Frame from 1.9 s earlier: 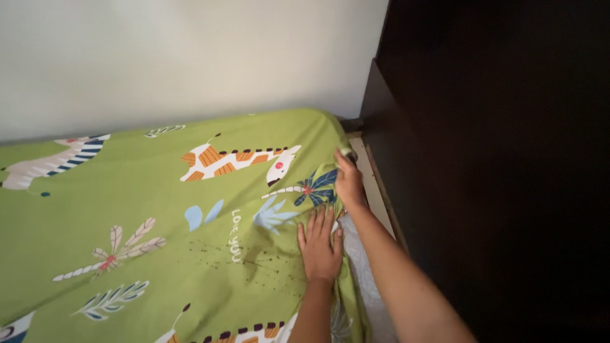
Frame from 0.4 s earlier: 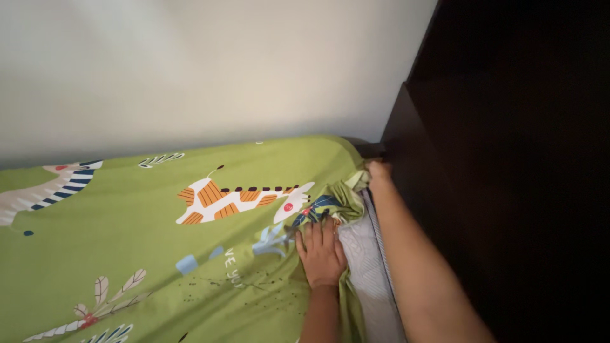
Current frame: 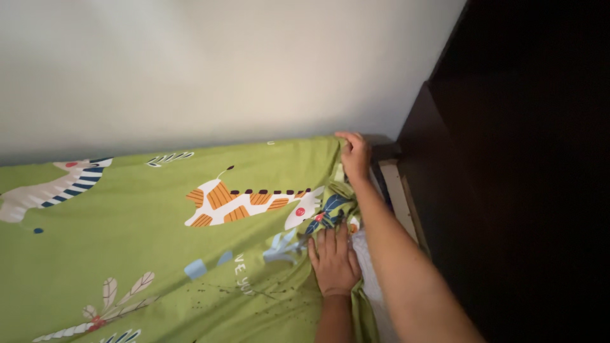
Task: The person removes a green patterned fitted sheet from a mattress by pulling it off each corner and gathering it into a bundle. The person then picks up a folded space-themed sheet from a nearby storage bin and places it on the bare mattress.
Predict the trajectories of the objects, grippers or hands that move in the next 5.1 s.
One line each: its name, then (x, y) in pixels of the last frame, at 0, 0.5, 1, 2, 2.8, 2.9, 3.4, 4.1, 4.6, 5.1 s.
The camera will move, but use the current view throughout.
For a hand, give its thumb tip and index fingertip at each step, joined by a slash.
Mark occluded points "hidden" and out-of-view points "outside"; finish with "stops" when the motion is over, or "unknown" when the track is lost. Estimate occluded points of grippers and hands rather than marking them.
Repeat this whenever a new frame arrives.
green patterned fitted sheet: (191, 243) (195, 236) (179, 242) (199, 261) (181, 270) (179, 273) (195, 281) outside outside outside
left hand: (349, 248)/(342, 221) (349, 248)/(342, 224) (372, 253)/(356, 231) (368, 249)/(360, 246) (369, 245)/(355, 228) (369, 246)/(353, 228) (365, 244)/(356, 235) (354, 261)/(343, 259) outside outside
right hand: (350, 145)/(339, 134) (336, 142)/(334, 136) (330, 126)/(335, 127) (337, 182)/(336, 181) (285, 170)/(288, 171) (286, 181)/(290, 181) (365, 276)/(369, 248) outside outside outside

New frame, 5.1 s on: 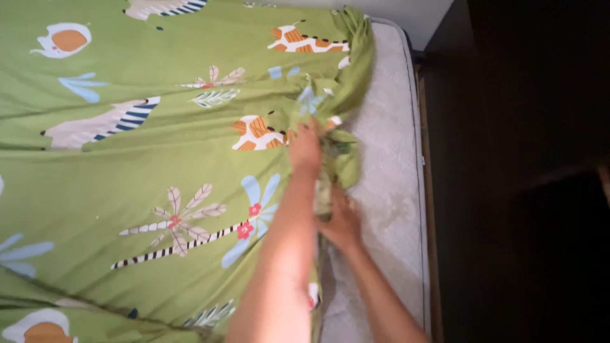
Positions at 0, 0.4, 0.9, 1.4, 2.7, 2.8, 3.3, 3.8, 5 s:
green patterned fitted sheet: (176, 167) (120, 175) (28, 191) outside outside outside outside outside (58, 74)
left hand: (309, 139)/(311, 113) (277, 201)/(273, 175) (202, 240)/(181, 215) (92, 230)/(77, 202) (59, 208)/(17, 164) (47, 198)/outside (44, 162)/(49, 138) (68, 154)/(68, 152) (209, 74)/(202, 68)
right hand: (313, 220)/(334, 185) (301, 225)/(305, 198) (179, 203)/(192, 193) (203, 285)/(220, 258) (214, 161)/(225, 151) (179, 155)/(187, 148) (48, 163)/(60, 154) (121, 155)/(143, 144) (186, 118)/(183, 113)

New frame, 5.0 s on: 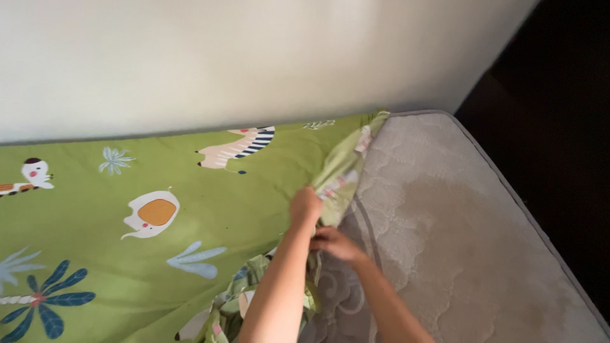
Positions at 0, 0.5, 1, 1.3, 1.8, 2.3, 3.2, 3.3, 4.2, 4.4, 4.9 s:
green patterned fitted sheet: (181, 233) (168, 232) (129, 255) (99, 275) outside outside outside outside outside outside outside
left hand: (322, 193)/(309, 188) (314, 219)/(308, 202) (221, 220)/(240, 212) (230, 217)/(233, 220) (97, 304)/(80, 301) outside outside outside outside outside outside
right hand: (311, 243)/(304, 239) (325, 156)/(328, 152) (237, 207)/(235, 201) (237, 231)/(240, 227) (212, 299)/(242, 258) (201, 319)/(212, 294) outside outside outside outside outside

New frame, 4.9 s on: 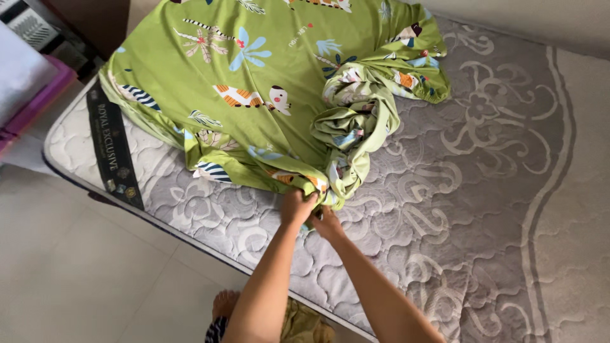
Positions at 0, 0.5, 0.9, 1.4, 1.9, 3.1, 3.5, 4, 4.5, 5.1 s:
green patterned fitted sheet: (276, 100) (271, 79) (283, 87) (292, 78) (303, 68) (306, 46) (314, 42) (316, 42) (329, 44) (344, 64)
left hand: (317, 194)/(306, 187) (211, 145)/(180, 148) (233, 129)/(235, 126) (229, 133)/(241, 131) (224, 60)/(219, 57) (232, 51)/(244, 60) (246, 19)/(253, 25) (241, 23)/(246, 25) (261, 60)/(264, 61) (284, 75)/(268, 51)
right hand: (308, 214)/(320, 201) (301, 200)/(322, 202) (243, 157)/(254, 163) (236, 112)/(231, 92) (232, 119)/(226, 104) (242, 27)/(249, 37) (243, 43)/(248, 50) (255, 70)/(260, 76) (265, 37)/(274, 39) (265, 128)/(261, 127)

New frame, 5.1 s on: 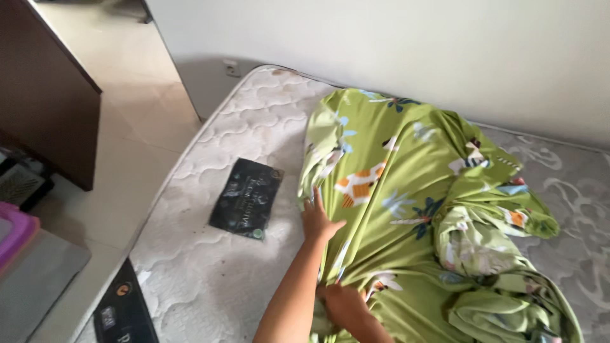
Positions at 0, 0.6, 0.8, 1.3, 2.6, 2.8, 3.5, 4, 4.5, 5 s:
green patterned fitted sheet: (429, 214) (443, 239) (444, 244) (439, 278) (414, 341) outside outside outside outside outside
left hand: (340, 222)/(313, 191) (350, 273)/(354, 269) (343, 243)/(348, 232) (380, 267)/(384, 251) (374, 313)/(360, 301) (381, 323)/(369, 298) outside outside outside outside
right hand: (331, 303)/(322, 299) (377, 226)/(386, 218) (380, 246)/(384, 245) (398, 306)/(392, 305) (474, 292)/(485, 265) (490, 325)/(517, 301) outside outside outside outside

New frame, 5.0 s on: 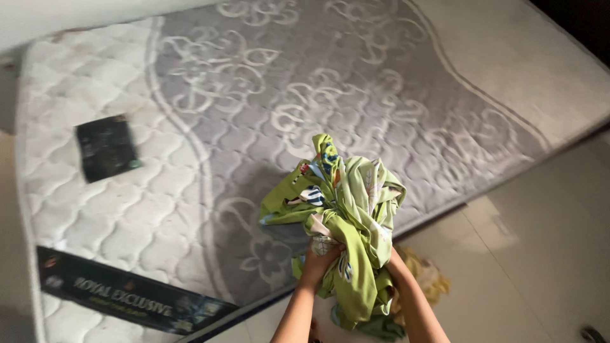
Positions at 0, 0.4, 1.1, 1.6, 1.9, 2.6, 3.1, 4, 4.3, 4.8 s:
green patterned fitted sheet: (345, 229) (401, 285) (451, 312) (424, 286) (424, 270) (421, 274) (435, 290) (433, 244) (366, 217) (243, 233)
left hand: (342, 247)/(336, 233) (398, 302)/(393, 281) (446, 317)/(442, 306) (418, 285)/(404, 271) (415, 273)/(391, 256) (402, 273)/(392, 267) (414, 294)/(402, 275) (422, 271)/(398, 241) (355, 250)/(333, 235) (232, 274)/(210, 265)
right hand: (370, 242)/(365, 235) (418, 297)/(419, 279) (458, 315)/(462, 300) (443, 303)/(447, 306) (446, 283)/(452, 285) (445, 281)/(435, 285) (449, 301)/(436, 302) (447, 237)/(429, 234) (396, 214)/(380, 216) (276, 213)/(264, 215)

